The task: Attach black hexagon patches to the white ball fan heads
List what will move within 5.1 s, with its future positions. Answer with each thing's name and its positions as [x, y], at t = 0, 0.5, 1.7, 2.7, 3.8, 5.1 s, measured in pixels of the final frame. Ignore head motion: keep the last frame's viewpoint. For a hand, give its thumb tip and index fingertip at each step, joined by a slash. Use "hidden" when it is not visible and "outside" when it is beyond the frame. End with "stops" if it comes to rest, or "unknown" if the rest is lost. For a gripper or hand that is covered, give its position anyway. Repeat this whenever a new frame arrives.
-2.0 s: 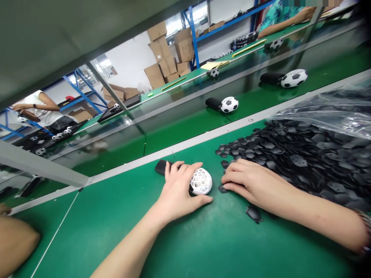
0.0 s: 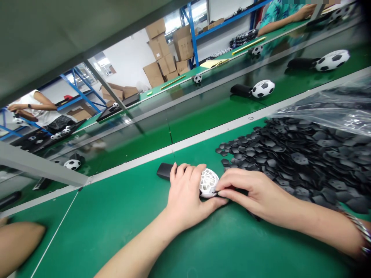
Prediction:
soccer ball fan with black handle: [208, 183] [210, 184] [209, 184] [204, 187] [210, 192] [198, 180]
black hexagon patch: hidden hidden hidden [225, 182] [217, 200] hidden
left hand: [227, 201]/[208, 169] [227, 200]/[209, 169] [217, 196]/[213, 170] [219, 208]/[217, 179] [219, 205]/[219, 171] [211, 190]/[205, 168]
right hand: [223, 190]/[218, 195] [228, 194]/[219, 196] [218, 181]/[211, 170] [226, 180]/[224, 183] [218, 191]/[228, 184] [237, 180]/[233, 183]

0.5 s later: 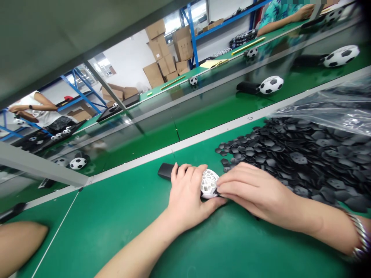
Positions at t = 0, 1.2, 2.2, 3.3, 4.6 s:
soccer ball fan with black handle: [209, 184] [208, 184] [203, 187] [209, 192] [197, 180]
black hexagon patch: hidden hidden [224, 181] [216, 199] hidden
left hand: [226, 200]/[208, 169] [216, 195]/[212, 170] [218, 207]/[215, 179] [218, 205]/[218, 171] [210, 189]/[204, 167]
right hand: [226, 193]/[217, 195] [217, 181]/[210, 170] [225, 180]/[223, 183] [217, 190]/[226, 184] [236, 179]/[232, 182]

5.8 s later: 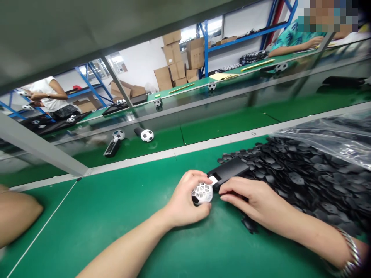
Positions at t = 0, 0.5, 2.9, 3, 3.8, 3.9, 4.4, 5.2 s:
soccer ball fan with black handle: [202, 193] [207, 197] [223, 108] stops
soccer ball fan with black handle: [118, 137] [118, 137] [174, 134] [182, 149] [231, 214] [232, 206] [215, 203] [217, 207]
black hexagon patch: [221, 195] [213, 201] hidden hidden hidden hidden hidden hidden
black hexagon patch: hidden hidden hidden hidden [223, 182] [224, 181] [220, 201] [211, 206]
left hand: [205, 204]/[213, 185] [214, 205]/[214, 185] [158, 161]/[158, 145] [156, 172]/[163, 155] [200, 206]/[205, 172] [203, 207]/[207, 174] [215, 218]/[209, 172] [216, 211]/[211, 175]
right hand: [224, 195]/[218, 197] [217, 199]/[216, 205] unknown

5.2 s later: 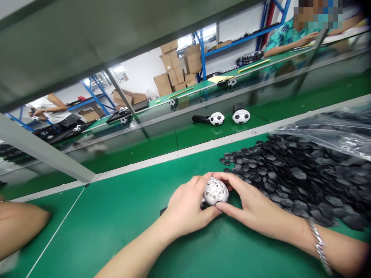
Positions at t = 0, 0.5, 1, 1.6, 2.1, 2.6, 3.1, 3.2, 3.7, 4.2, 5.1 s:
soccer ball fan with black handle: [215, 192] [215, 192] [205, 187] [212, 192] [211, 191] [212, 191] [211, 191] [211, 190] [214, 196] stops
black hexagon patch: [216, 204] [216, 204] [201, 196] [203, 197] [203, 196] [204, 198] [202, 199] [202, 198] hidden hidden hidden
black hexagon patch: hidden hidden [225, 183] [224, 185] [222, 197] [218, 199] [216, 200] [216, 200] [213, 207] [209, 205] [205, 204]
left hand: [221, 209]/[215, 174] [220, 208]/[216, 176] [190, 193]/[208, 172] [191, 192]/[216, 176] [221, 216]/[213, 174] [224, 206]/[216, 177] [224, 206]/[217, 179] [222, 205]/[216, 179] [221, 218]/[223, 183] [220, 215]/[217, 180] [225, 217]/[220, 183]
right hand: [220, 203]/[213, 178] [219, 202]/[210, 177] [227, 183]/[223, 184] [227, 186]/[220, 186] [224, 196]/[224, 200] [222, 198]/[216, 183] [219, 197]/[213, 182] [219, 197]/[212, 183] [235, 173]/[232, 170] [235, 179]/[231, 178] [232, 185]/[228, 189]

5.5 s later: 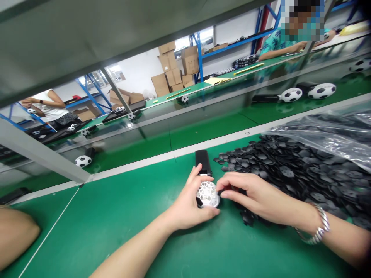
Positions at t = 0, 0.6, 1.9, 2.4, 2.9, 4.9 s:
black hexagon patch: [219, 192] [220, 186] [214, 201] hidden hidden hidden
left hand: [218, 214]/[214, 182] [216, 212]/[213, 180] [219, 212]/[215, 181] [228, 211]/[217, 180] [221, 209]/[214, 183] unknown
right hand: [222, 192]/[218, 196] [222, 185]/[219, 188] [216, 195]/[223, 197] unknown

